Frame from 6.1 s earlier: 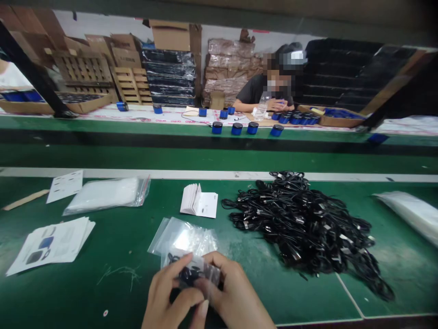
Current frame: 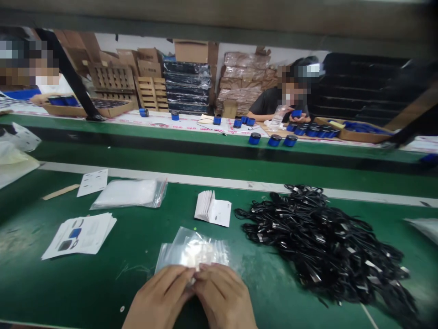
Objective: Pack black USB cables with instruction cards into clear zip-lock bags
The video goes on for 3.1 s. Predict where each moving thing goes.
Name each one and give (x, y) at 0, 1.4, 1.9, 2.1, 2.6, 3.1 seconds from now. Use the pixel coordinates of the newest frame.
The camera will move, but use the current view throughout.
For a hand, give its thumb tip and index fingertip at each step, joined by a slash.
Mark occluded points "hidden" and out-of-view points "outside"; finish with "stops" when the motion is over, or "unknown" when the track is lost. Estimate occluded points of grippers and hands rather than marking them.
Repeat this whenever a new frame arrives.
clear zip-lock bag: (194, 274) (199, 293) (200, 293) (201, 286) (202, 291) (203, 293)
right hand: (205, 282)/(196, 289) (200, 291)/(206, 305) (204, 294)/(197, 303) (207, 292)/(198, 297) (210, 302)/(195, 298) (211, 297)/(198, 302)

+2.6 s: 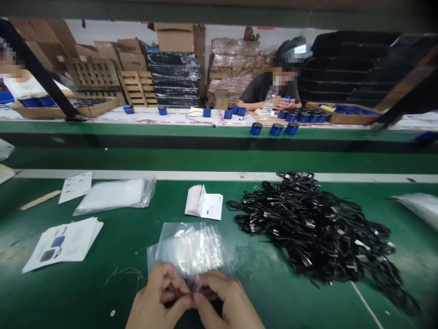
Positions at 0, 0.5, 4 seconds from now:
clear zip-lock bag: (192, 288) (193, 289) (167, 254)
left hand: (187, 290)/(176, 281) (189, 293)/(188, 286) (172, 273)/(173, 280)

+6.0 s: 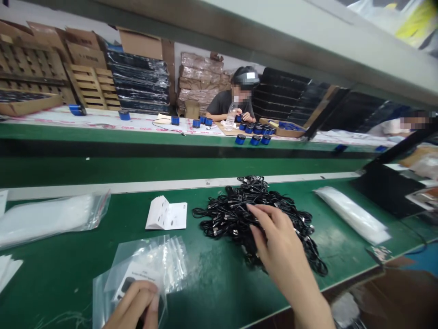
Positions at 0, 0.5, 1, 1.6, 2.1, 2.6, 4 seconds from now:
clear zip-lock bag: hidden hidden (139, 284) (137, 287) (150, 291) outside (160, 328)
white instruction card: hidden hidden (138, 283) (133, 285) (145, 290) outside outside
coiled black USB cable: hidden hidden (209, 258) (175, 297) (162, 300) (158, 326) outside
right hand: (250, 228)/(242, 211) (243, 203)/(233, 200) (219, 250)/(216, 240) (181, 299)/(181, 303) (170, 314)/(167, 314) (172, 319)/(176, 324) (177, 287)/(181, 305)

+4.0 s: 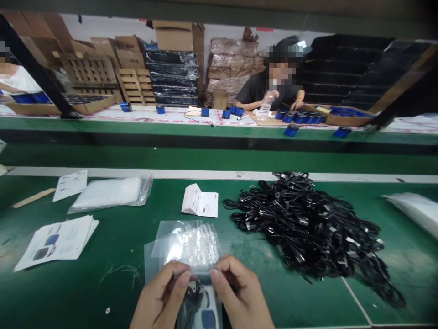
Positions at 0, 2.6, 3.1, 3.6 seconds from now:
clear zip-lock bag: (199, 300) (191, 306) hidden hidden
white instruction card: (204, 309) (195, 314) hidden hidden
coiled black USB cable: (191, 302) (185, 315) hidden hidden
right hand: (213, 268)/(216, 286) (202, 285)/(198, 309) (185, 283)/(174, 282) (195, 278)/(180, 274)

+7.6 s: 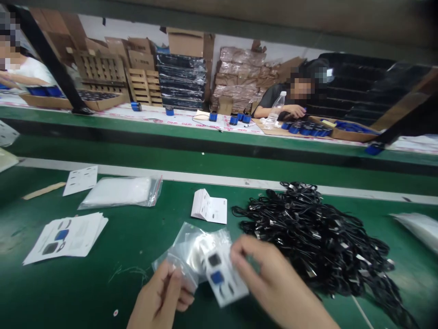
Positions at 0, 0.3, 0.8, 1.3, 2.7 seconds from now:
clear zip-lock bag: hidden (165, 256) (146, 250) (160, 250) hidden
white instruction card: (224, 275) (188, 309) (177, 298) (194, 289) hidden
right hand: (230, 247)/(229, 262) (199, 302)/(192, 295) (169, 327)/(177, 319) (206, 297)/(195, 300) (264, 246)/(256, 240)

